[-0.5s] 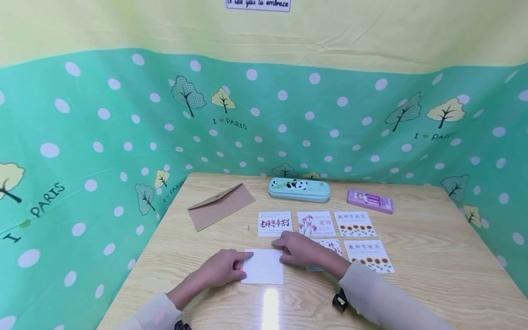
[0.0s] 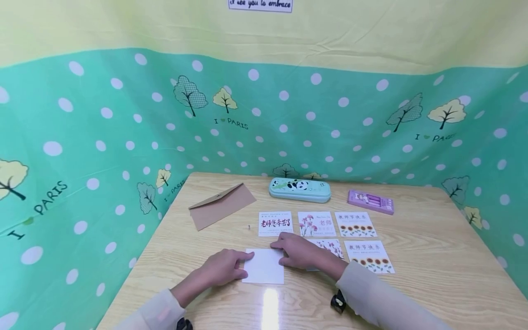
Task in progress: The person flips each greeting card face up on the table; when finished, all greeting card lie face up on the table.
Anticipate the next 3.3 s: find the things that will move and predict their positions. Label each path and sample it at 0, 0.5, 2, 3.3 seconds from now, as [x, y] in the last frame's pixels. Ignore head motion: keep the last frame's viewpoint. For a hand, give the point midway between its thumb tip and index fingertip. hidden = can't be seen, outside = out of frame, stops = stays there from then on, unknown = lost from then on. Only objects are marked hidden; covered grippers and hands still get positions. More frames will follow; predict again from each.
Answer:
sunflower greeting card with white back: [263, 266] [263, 266] [267, 248] [274, 255]
left hand: [248, 267] [247, 268] [246, 254] [258, 254]
right hand: [272, 256] [271, 257] [276, 241] [285, 260]

